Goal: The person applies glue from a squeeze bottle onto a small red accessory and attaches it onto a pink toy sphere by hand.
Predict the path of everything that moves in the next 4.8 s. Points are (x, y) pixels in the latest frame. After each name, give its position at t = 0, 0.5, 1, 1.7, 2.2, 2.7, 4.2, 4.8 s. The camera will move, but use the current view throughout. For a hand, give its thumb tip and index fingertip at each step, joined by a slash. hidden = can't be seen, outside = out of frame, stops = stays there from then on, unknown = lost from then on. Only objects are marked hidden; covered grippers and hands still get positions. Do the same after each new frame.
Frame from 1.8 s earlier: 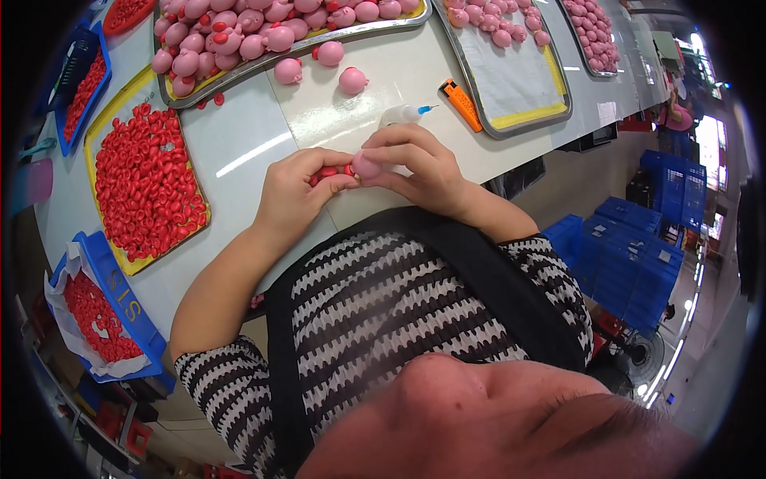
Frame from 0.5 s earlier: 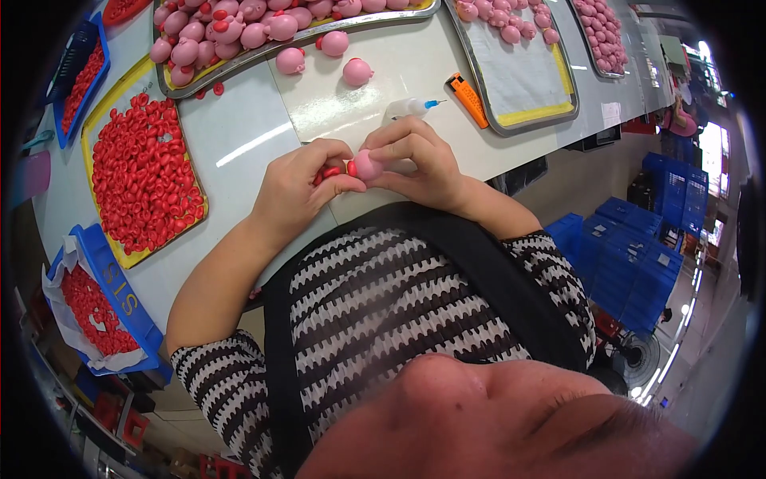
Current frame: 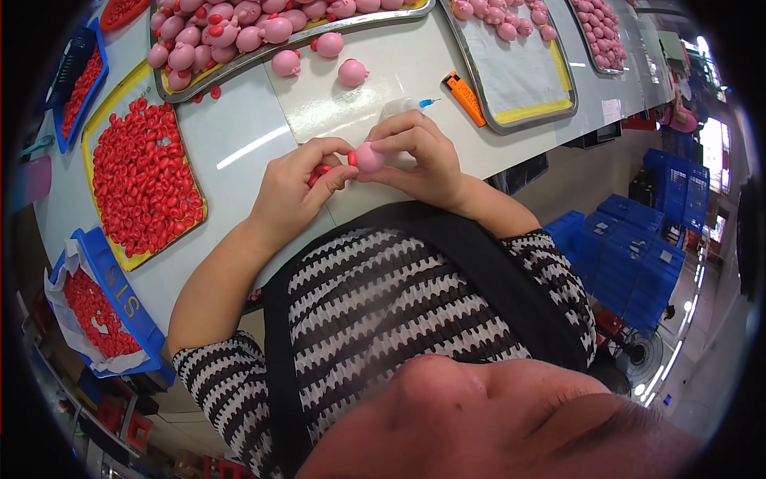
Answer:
glue squeeze bottle with blue nozzle: (400, 110) (400, 110) (400, 110) (389, 125) (388, 123) (398, 131) (407, 151) (405, 109)
pink toy sphere: (370, 157) (366, 162) (315, 90) (291, 100) stops
handful of small red accessories: (318, 174) (319, 177) (295, 162) (323, 159) (291, 159) (298, 150) stops
left hand: (352, 172)/(349, 152) (352, 172)/(346, 164) (300, 122)/(322, 125) (322, 141)/(341, 141) (300, 121)/(315, 102) (328, 143)/(327, 123) stops
right hand: (366, 176)/(377, 146) (366, 184)/(369, 154) (396, 155)/(408, 131) (381, 139)/(380, 109) (384, 139)/(384, 100) (392, 145)/(399, 117) (395, 152)/(403, 137) (403, 124)/(411, 100)

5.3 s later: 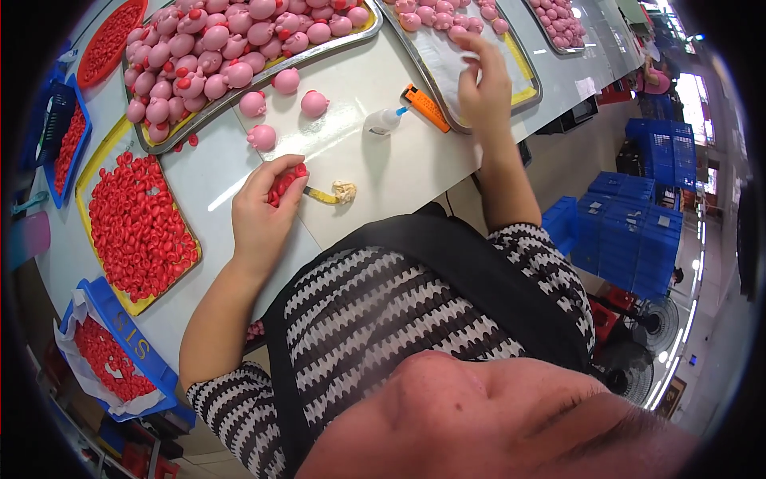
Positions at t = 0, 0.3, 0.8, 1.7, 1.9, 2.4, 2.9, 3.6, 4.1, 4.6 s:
glue squeeze bottle with blue nozzle: (382, 122) (382, 122) (382, 122) (382, 122) (382, 122) (382, 122) (382, 122) (382, 122) (385, 121) (370, 150)
pink toy sphere: hidden (465, 37) (383, 193) (340, 197) (341, 197) (336, 177) (337, 182) (291, 123) (295, 102) (295, 102)
handful of small red accessories: (281, 186) (289, 184) (299, 197) (300, 193) (301, 193) (295, 195) (291, 197) (283, 200) (297, 197) (290, 194)
small red accessory: (299, 171) (309, 171) (320, 183) (327, 202) (328, 202) (319, 179) (321, 180) (296, 123) hidden hidden
left hand: (303, 181)/(297, 161) (308, 182)/(304, 162) (319, 193)/(319, 171) (316, 199)/(314, 181) (316, 199)/(316, 182) (319, 191)/(314, 172) (320, 186)/(322, 182) (281, 161)/(307, 160) (294, 169)/(308, 161) (320, 168)/(338, 159)
right hand: (470, 72)/(462, 38) (461, 43)/(468, 28) (400, 211)/(379, 173) (353, 200)/(333, 183) (354, 198)/(333, 184) (347, 194)/(335, 167) (347, 199)/(334, 161) (354, 187)/(343, 165) (391, 133)/(418, 90) (370, 159)/(362, 131)

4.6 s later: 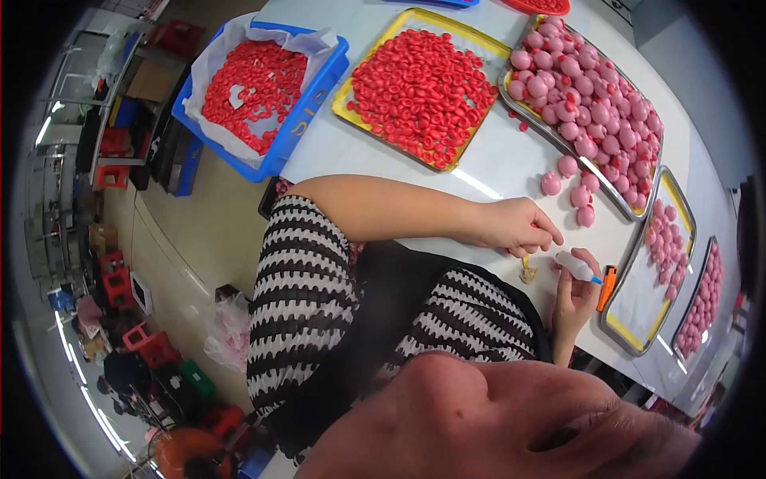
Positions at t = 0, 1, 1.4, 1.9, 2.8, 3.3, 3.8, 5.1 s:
glue squeeze bottle with blue nozzle: (574, 266) (583, 272) (586, 269) (585, 269) (574, 281) (573, 280) (574, 282) (586, 258)
handful of small red accessories: (524, 226) (524, 214) (523, 209) (524, 211) (520, 209) (519, 214) stops
left hand: (553, 239)/(559, 247) (543, 231)/(548, 232) (540, 225)/(545, 227) (542, 229)/(545, 222) (540, 227)/(542, 215) (537, 231)/(542, 219) stops
right hand: (564, 269)/(579, 252) (575, 277)/(587, 265) (579, 275)/(588, 263) (579, 273)/(588, 262) (558, 277)/(580, 271) (553, 276)/(579, 269) (559, 279)/(577, 271) (572, 266)/(591, 243)

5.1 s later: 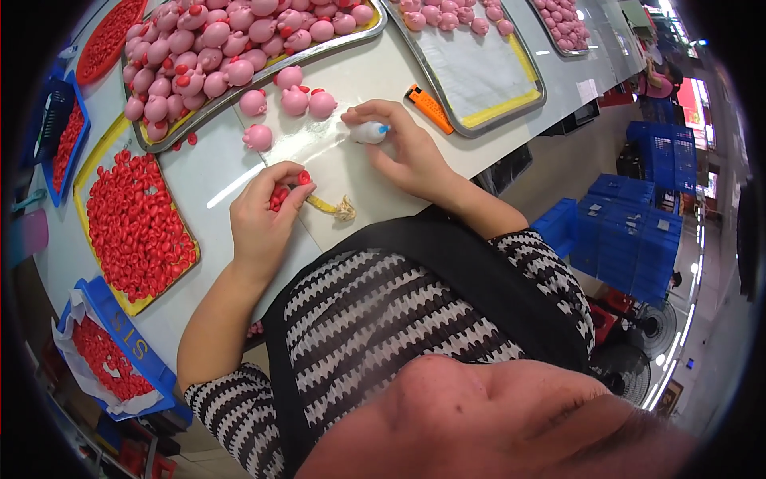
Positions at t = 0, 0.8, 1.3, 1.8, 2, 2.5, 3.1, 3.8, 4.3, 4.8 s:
pink toy sphere: hidden (464, 103) (355, 189) (338, 193) (336, 193) (338, 201) (335, 188) stops
handful of small red accessories: (279, 196) (286, 199) (294, 199) (299, 204) (295, 203) (296, 205) (289, 201) (293, 199) (297, 201) (300, 205)
small red accessory: (304, 178) (313, 182) (323, 187) (327, 196) (324, 197) (326, 204) (325, 197) stops
left hand: (307, 187)/(299, 171) (316, 192)/(307, 175) (325, 196)/(317, 182) (326, 204)/(324, 188) (327, 205)/(321, 190) (327, 206)/(314, 185) (317, 184)/(321, 186) (319, 185)/(321, 188) (329, 196)/(319, 183) (332, 203)/(320, 183)
right hand: (375, 147)/(361, 112) (456, 117)/(455, 85) (360, 207)/(341, 169) (344, 203)/(336, 181) (344, 210)/(335, 185) (344, 228)/(335, 188) (338, 201)/(332, 175) (340, 191)/(328, 171) (341, 193)/(329, 166) (343, 204)/(335, 178)

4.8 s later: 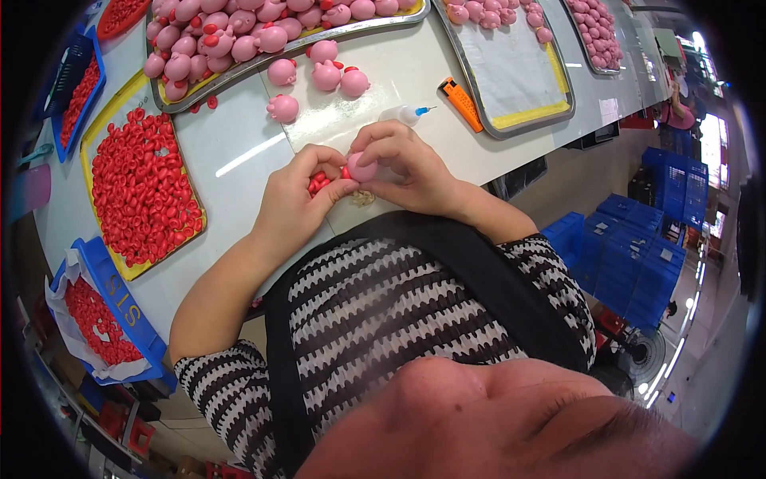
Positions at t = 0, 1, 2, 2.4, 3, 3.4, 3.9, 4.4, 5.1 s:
glue squeeze bottle with blue nozzle: (400, 116) (400, 116) (390, 131) (387, 139) (383, 143) (383, 145) (382, 145) (382, 145) (390, 142)
pink toy sphere: (361, 166) (340, 141) (346, 112) stops
handful of small red accessories: (318, 183) (293, 171) (311, 167) (301, 167) (303, 169) (296, 172) (300, 175) stops
small red accessory: (345, 172) (322, 146) hidden hidden hidden hidden hidden hidden hidden
left hand: (352, 185)/(342, 164) (323, 151)/(329, 148) (330, 163)/(342, 153) (327, 158)/(344, 153) (330, 159)/(347, 152) (325, 154)/(341, 158) (330, 159)/(349, 162) (333, 165)/(351, 158) (333, 167)/(338, 153)
right hand: (363, 188)/(360, 160) (369, 176)/(363, 142) (389, 149)/(390, 117) (381, 160)/(374, 128) (375, 164)/(370, 133) (375, 165)/(370, 134) (374, 165)/(370, 134) (373, 166)/(368, 133) (376, 165)/(378, 125)

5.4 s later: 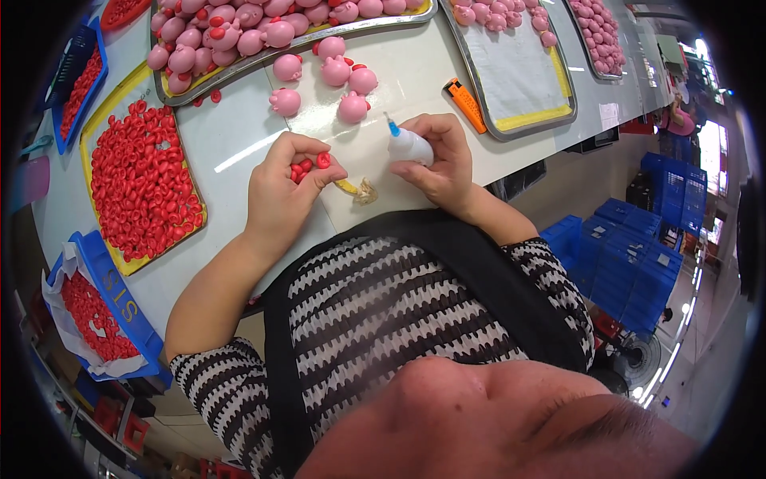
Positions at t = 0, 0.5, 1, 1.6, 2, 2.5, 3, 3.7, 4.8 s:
glue squeeze bottle with blue nozzle: (409, 147) (411, 163) (406, 166) (410, 169) (412, 166) stops
right hand: (392, 167)/(408, 129) (388, 180)/(404, 152) (382, 180)/(398, 156) (395, 176)/(408, 159) (393, 173)/(407, 158) (398, 168)/(411, 156) (394, 171)/(405, 153) stops

